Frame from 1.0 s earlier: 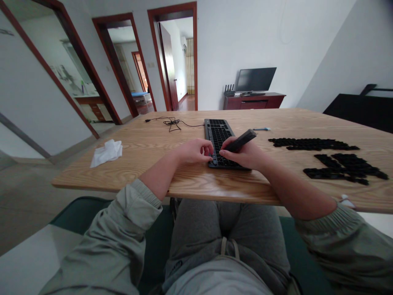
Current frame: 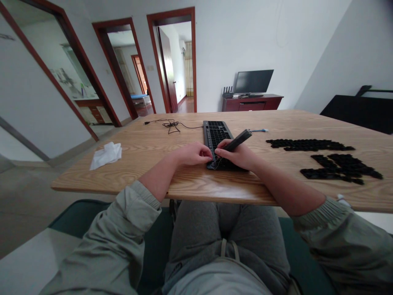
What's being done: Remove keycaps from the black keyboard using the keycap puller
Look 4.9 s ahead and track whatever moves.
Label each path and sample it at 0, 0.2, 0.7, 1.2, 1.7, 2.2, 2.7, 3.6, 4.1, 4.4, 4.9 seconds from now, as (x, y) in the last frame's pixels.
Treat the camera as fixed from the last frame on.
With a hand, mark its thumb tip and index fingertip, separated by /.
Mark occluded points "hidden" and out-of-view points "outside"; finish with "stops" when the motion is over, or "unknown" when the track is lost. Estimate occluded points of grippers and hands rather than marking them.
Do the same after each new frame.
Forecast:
black keycap puller: (236, 142) (234, 140) (238, 141) (244, 146) (242, 156) (246, 154) (240, 154) (239, 160) (243, 154) stops
left hand: (210, 161)/(211, 162) (209, 162)/(210, 163) (209, 160)/(210, 162) (210, 158)/(212, 154) (215, 168)/(213, 165) (210, 154)/(209, 147) (217, 172)/(219, 167) (212, 172)/(209, 170) (211, 167)/(211, 167) stops
right hand: (216, 152)/(217, 153) (216, 149)/(218, 152) (217, 151)/(218, 152) (219, 153)/(220, 152) (218, 161)/(217, 159) (219, 154)/(217, 149) (218, 155)/(215, 148) stops

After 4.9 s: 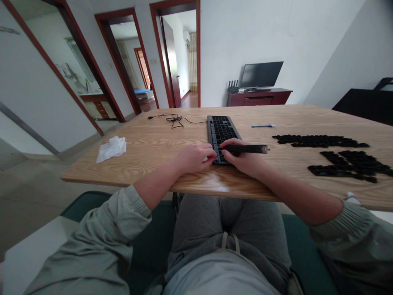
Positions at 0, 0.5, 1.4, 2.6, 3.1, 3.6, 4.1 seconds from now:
black keyboard: (224, 135) (224, 135) (224, 135) (224, 135) (224, 135) (215, 139) (221, 141)
black keycap puller: (247, 149) (248, 149) (251, 155) (242, 152) (255, 154) (251, 130) (249, 134)
left hand: (213, 159)/(214, 161) (214, 159)/(214, 161) (217, 163)/(214, 166) (215, 161)/(215, 156) (213, 160)/(211, 157) (207, 134)/(200, 130) (209, 144)/(202, 154)
right hand: (223, 152)/(220, 148) (224, 152)/(221, 150) (226, 158)/(221, 155) (222, 158)/(217, 158) (227, 151)/(223, 146) (233, 130)/(227, 143) (236, 145)/(233, 153)

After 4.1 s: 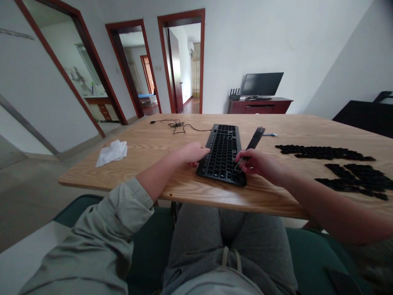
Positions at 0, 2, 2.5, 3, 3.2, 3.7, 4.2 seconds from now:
black keyboard: (223, 149) (212, 141) (217, 147) (209, 153) (210, 152) (216, 148) (210, 154)
black keycap puller: (252, 143) (276, 141) (281, 139) (274, 139) (272, 139) (266, 118) (263, 125)
left hand: (211, 151)/(204, 161) (237, 132)/(224, 130) (228, 138)/(223, 135) (212, 137)/(206, 134) (176, 150)/(170, 144) (220, 149)/(219, 137) (174, 181)/(175, 152)
right hand: (240, 154)/(236, 162) (257, 139)/(253, 145) (260, 137)/(256, 143) (254, 138)/(251, 143) (253, 138)/(248, 143) (254, 122)/(252, 129) (251, 131)/(253, 133)

